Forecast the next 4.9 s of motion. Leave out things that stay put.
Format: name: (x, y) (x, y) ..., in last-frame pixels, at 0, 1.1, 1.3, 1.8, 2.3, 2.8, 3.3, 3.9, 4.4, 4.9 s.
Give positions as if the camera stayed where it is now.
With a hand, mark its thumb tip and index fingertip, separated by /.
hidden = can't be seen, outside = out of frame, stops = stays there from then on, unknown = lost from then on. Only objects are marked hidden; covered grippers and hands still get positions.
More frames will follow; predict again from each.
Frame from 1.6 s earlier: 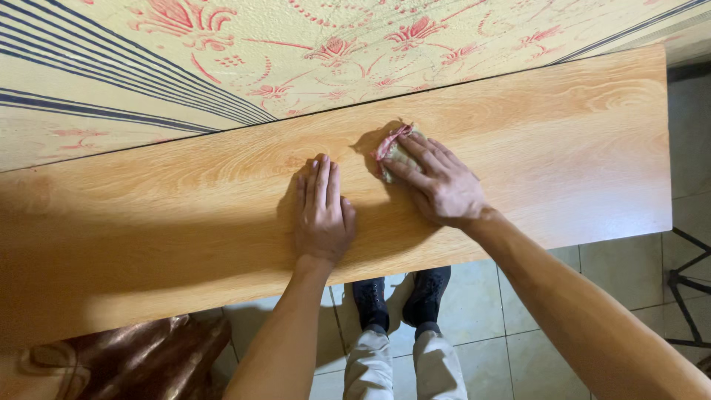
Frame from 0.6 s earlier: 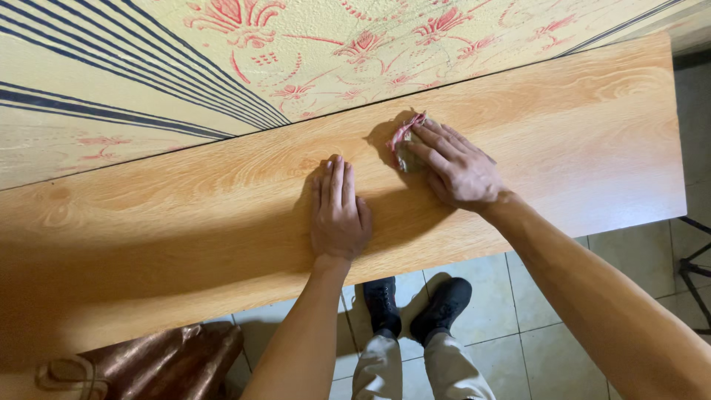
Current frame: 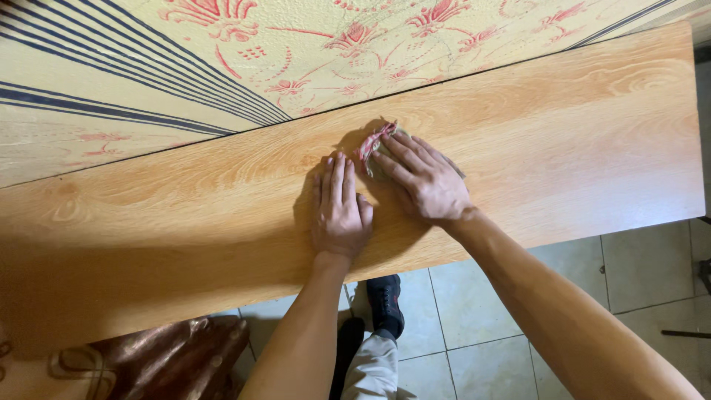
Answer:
small green and pink cleaning cloth: (382, 149) (422, 178) (420, 149) (393, 135) (393, 184) (442, 170) (413, 205) (421, 167) (411, 209) (408, 130)
left hand: (359, 196)/(347, 160) (360, 189)/(346, 154) (359, 190)/(346, 154) (361, 195)/(346, 156) (364, 189)/(355, 154) (371, 205)/(364, 169) (376, 213)/(369, 177) (374, 211)/(368, 175) (359, 206)/(345, 172) (348, 205)/(332, 170)
right hand: (393, 184)/(375, 150) (431, 206)/(416, 177) (430, 174)/(415, 145) (395, 172)/(387, 135) (392, 214)/(387, 182) (447, 201)/(437, 165) (422, 235)/(406, 205) (426, 197)/(413, 164) (422, 236)/(402, 209) (416, 158)/(401, 126)

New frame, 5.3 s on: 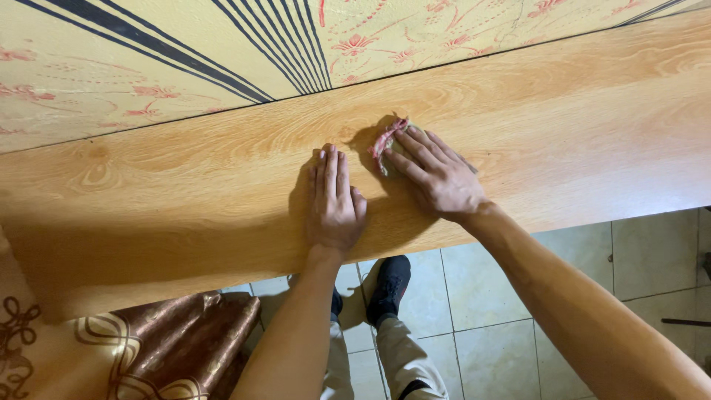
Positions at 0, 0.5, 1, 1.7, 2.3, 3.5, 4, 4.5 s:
small green and pink cleaning cloth: (396, 146) (395, 102) (403, 144) (392, 165) (400, 150) (399, 205) (393, 152) (395, 198)
left hand: (354, 188)/(340, 152) (353, 188)/(340, 155) (352, 188)/(338, 153) (355, 190)/(341, 152) (357, 189)/(346, 153) (353, 205)/(348, 168) (353, 207)/(345, 168) (351, 200)/(337, 163)
right hand: (406, 176)/(389, 147) (408, 123)/(387, 96) (415, 169)/(396, 142) (405, 192)/(384, 166) (406, 186)/(393, 150) (415, 229)/(393, 204) (402, 181)/(386, 148) (402, 228)/(387, 199)

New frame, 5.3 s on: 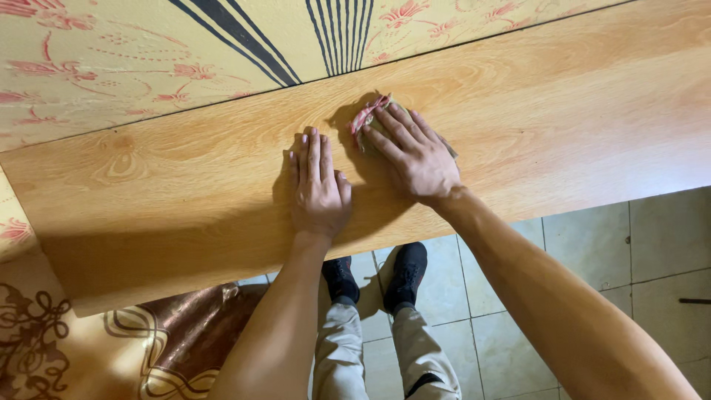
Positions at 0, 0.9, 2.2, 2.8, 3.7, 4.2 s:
small green and pink cleaning cloth: (375, 123) (357, 112) (361, 109) (384, 108) (379, 108) (345, 136)
left hand: (340, 173)/(323, 133) (339, 174)/(319, 137) (324, 171)/(307, 131) stops
right hand: (387, 155)/(368, 123) (367, 140)/(345, 112) (370, 141)/(350, 104) (391, 133)/(374, 105) (388, 136)/(370, 105) (355, 167)/(337, 136)

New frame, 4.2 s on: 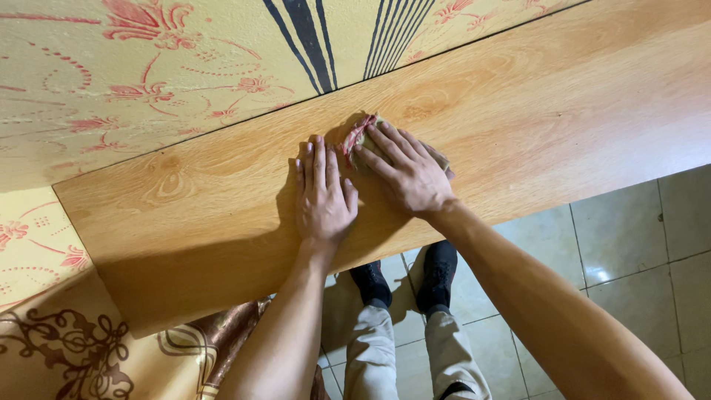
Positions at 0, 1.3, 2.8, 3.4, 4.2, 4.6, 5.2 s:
small green and pink cleaning cloth: (368, 142) (405, 136) (413, 193) (397, 186) (390, 131) (394, 155) (352, 120)
left hand: (347, 179)/(328, 142) (355, 206)/(339, 172) (360, 202)/(346, 168) (367, 206)/(353, 171) (368, 201)/(354, 168) (335, 191)/(320, 156) (333, 188)/(313, 152)
right hand: (380, 171)/(360, 144) (415, 163)/(396, 134) (420, 222)/(406, 196) (408, 215)/(390, 187) (405, 158)/(383, 131) (414, 183)/(390, 158) (368, 150)/(346, 122)

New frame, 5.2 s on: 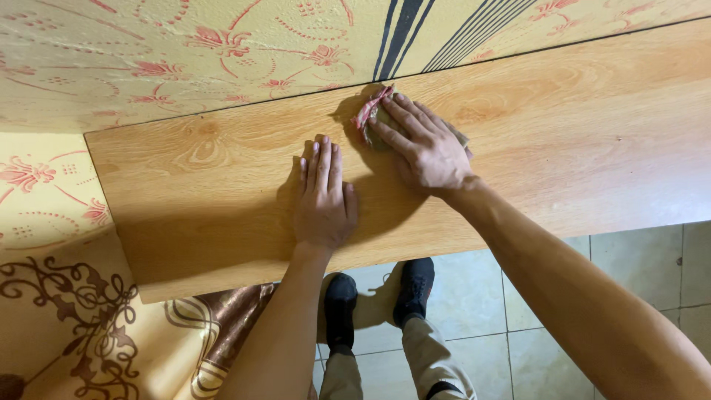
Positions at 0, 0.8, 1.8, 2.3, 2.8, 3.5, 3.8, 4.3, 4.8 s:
small green and pink cleaning cloth: (381, 118) (374, 111) (364, 149) (395, 152) (371, 205) (353, 206) (378, 221) (352, 178) (382, 179)
left hand: (349, 184)/(335, 144) (351, 184)/(336, 142) (347, 188)/(333, 146) (346, 187)/(335, 147) (336, 210)/(323, 173) (332, 216)/(319, 178) (331, 216)/(321, 178) (332, 217)/(313, 178) (312, 190)/(298, 152)
right hand: (392, 151)/(374, 118) (382, 134)/(366, 106) (374, 182)/(356, 152) (406, 182)/(384, 152) (383, 237)/(363, 208) (364, 235)/(344, 208) (392, 246)/(371, 225) (361, 207)/(342, 179) (397, 207)/(376, 178)

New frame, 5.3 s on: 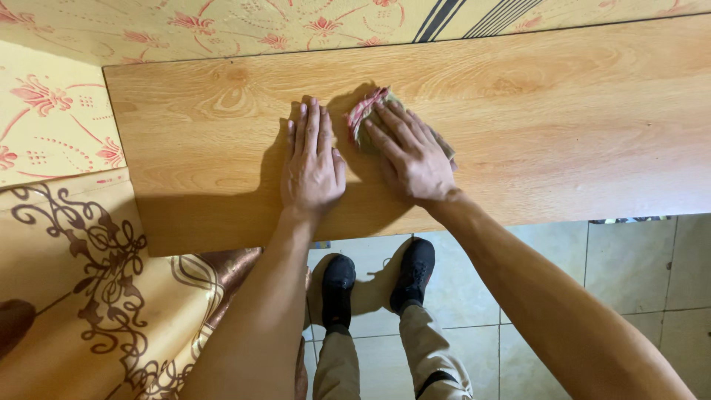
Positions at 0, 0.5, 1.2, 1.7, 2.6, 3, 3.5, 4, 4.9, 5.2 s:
small green and pink cleaning cloth: (374, 119) (392, 78) (390, 74) (354, 97) (369, 124) (396, 107) (376, 160) (363, 134) (357, 176) (389, 187)
left hand: (334, 152)/(322, 107) (336, 147)/(323, 103) (337, 147)/(322, 103) (336, 149)/(322, 105) (339, 150)/(325, 105) (342, 151)/(333, 106) (330, 184)/(315, 144) stops
right hand: (382, 154)/(369, 121) (407, 112)/(388, 78) (407, 104)/(386, 73) (366, 131)/(351, 100) (383, 160)/(363, 127) (407, 137)/(389, 103) (388, 190)/(371, 159) (374, 169)/(359, 132) (367, 208)/(356, 175) (399, 213)/(386, 184)

